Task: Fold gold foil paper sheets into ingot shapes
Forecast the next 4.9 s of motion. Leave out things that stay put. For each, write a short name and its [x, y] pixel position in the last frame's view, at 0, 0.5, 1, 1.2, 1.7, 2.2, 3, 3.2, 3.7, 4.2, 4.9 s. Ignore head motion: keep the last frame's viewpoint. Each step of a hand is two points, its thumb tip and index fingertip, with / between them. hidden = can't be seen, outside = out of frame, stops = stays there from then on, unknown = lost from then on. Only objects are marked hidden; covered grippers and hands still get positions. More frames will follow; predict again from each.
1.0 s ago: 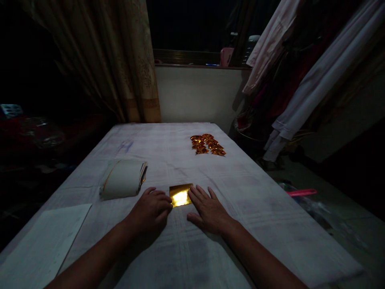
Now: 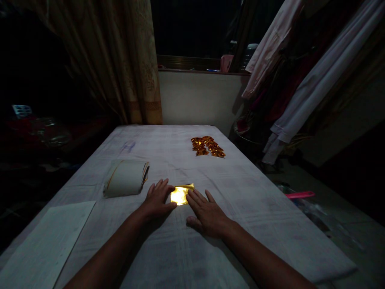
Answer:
left hand: [172, 204]/[173, 191] [172, 203]/[173, 190] [183, 207]/[188, 194] [195, 216]/[192, 196] [177, 216]/[175, 198] [183, 225]/[181, 204] [177, 204]/[176, 188] [179, 201]/[177, 186] [179, 201]/[178, 202] [179, 201]/[178, 201] [177, 197]/[178, 200]
right hand: [185, 220]/[185, 197] [178, 203]/[177, 187] [191, 199]/[189, 186] [191, 199]/[189, 186] [192, 200]/[189, 187] [192, 200]/[189, 186] [193, 201]/[190, 187] [191, 204]/[187, 194] [191, 201]/[189, 197] [190, 201]/[190, 195] [194, 195]/[192, 194]

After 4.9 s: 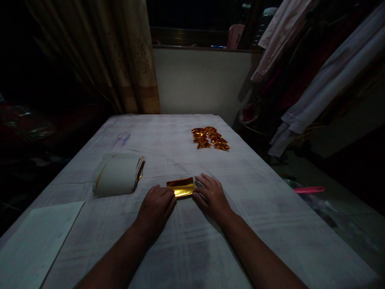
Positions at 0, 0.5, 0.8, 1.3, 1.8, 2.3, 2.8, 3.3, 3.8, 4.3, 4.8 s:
left hand: [174, 197]/[175, 199] [172, 192]/[169, 197] [172, 192]/[167, 198] [171, 191]/[167, 198] [171, 192]/[167, 198] [171, 191]/[167, 198] [172, 192]/[167, 198] [172, 192]/[167, 198] [176, 193]/[177, 194] [175, 202]/[185, 194] [175, 201]/[182, 195]

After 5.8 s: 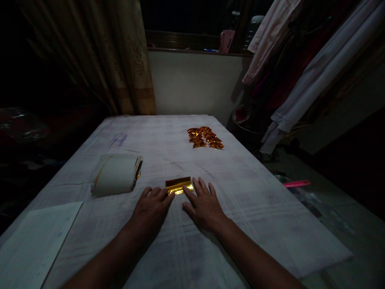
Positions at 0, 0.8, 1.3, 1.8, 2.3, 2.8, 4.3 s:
left hand: [164, 202]/[173, 195] [176, 204]/[181, 195] [172, 203]/[179, 195] [186, 203]/[189, 194] [168, 204]/[173, 196] [167, 192]/[165, 188] [176, 181]/[175, 185]
right hand: [181, 204]/[183, 187] [180, 206]/[180, 188] [186, 202]/[189, 186] [186, 202]/[189, 186] [187, 201]/[189, 186] [185, 186]/[180, 177] [184, 186]/[184, 176]

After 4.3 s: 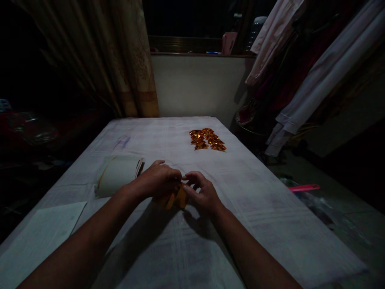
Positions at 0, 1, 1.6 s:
left hand: [176, 183]/[175, 187] [172, 202]/[179, 201] [171, 200]/[171, 201]
right hand: [184, 188]/[185, 178] [189, 205]/[187, 189] [191, 199]/[188, 197]

